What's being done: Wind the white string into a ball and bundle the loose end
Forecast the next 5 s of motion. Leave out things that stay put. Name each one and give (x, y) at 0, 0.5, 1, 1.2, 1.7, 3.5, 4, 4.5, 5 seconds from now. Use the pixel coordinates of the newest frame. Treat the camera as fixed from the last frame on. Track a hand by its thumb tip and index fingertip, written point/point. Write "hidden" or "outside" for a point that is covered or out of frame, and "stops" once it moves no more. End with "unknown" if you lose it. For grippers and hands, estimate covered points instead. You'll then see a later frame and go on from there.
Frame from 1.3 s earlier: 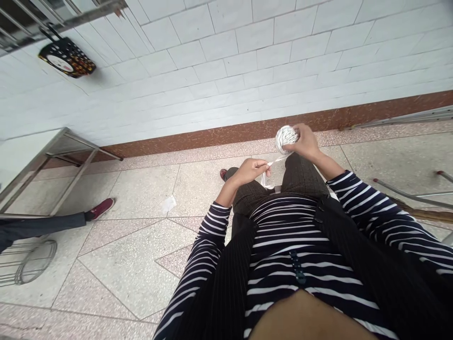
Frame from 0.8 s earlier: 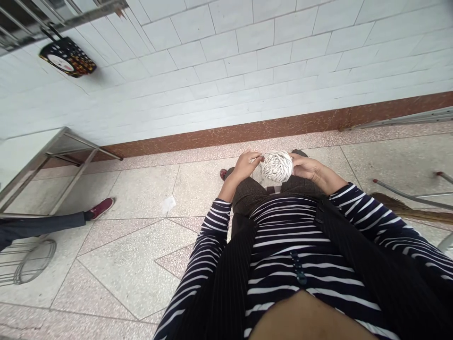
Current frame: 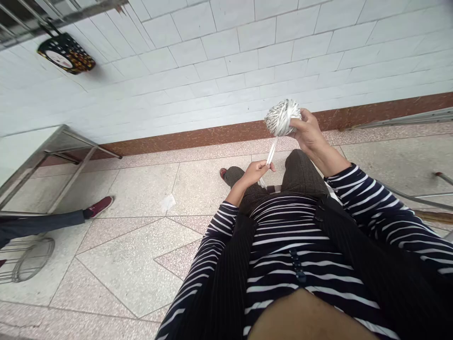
ball of white string: (283, 118) (281, 171) (284, 163) (284, 158) (279, 141) (264, 140) stops
loose length of white string: (271, 154) (268, 164) (254, 175) (262, 176) (265, 161) (262, 167) (273, 175) (278, 169) (279, 171)
left hand: (272, 165)/(274, 171) (267, 160)/(264, 167) (267, 161)/(265, 170) (270, 165)/(267, 173) (268, 166)/(266, 175) (264, 170)/(267, 177) (273, 176)/(276, 180) (279, 175)/(282, 178) (279, 170)/(283, 166)
right hand: (280, 122)/(284, 109) (283, 172)/(279, 163) (288, 163)/(276, 156) (286, 154)/(275, 152) (283, 140)/(281, 139) (267, 165)/(270, 163) (271, 173)/(273, 174) stops

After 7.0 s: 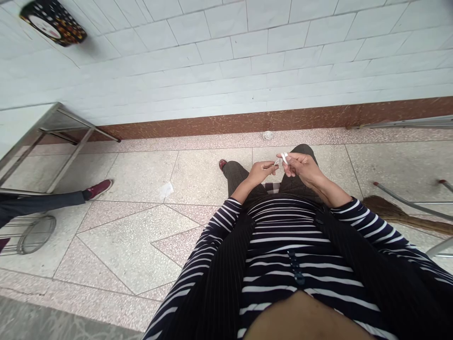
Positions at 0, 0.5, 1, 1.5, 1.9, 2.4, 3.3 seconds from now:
loose length of white string: (284, 159) (282, 162) (277, 164) (275, 177) (277, 163) (281, 165) (280, 159)
left hand: (278, 166)/(278, 169) (275, 175)/(275, 183) (273, 170)/(275, 175) (269, 172)/(269, 177) (274, 169)/(275, 175) (275, 180)/(273, 184) (272, 177)/(272, 184)
right hand: (285, 156)/(277, 160) (280, 158)/(279, 163) (280, 164)/(268, 162) (272, 185)/(270, 184) (278, 171)/(267, 162) (275, 181)/(273, 163) (274, 177)/(273, 159)

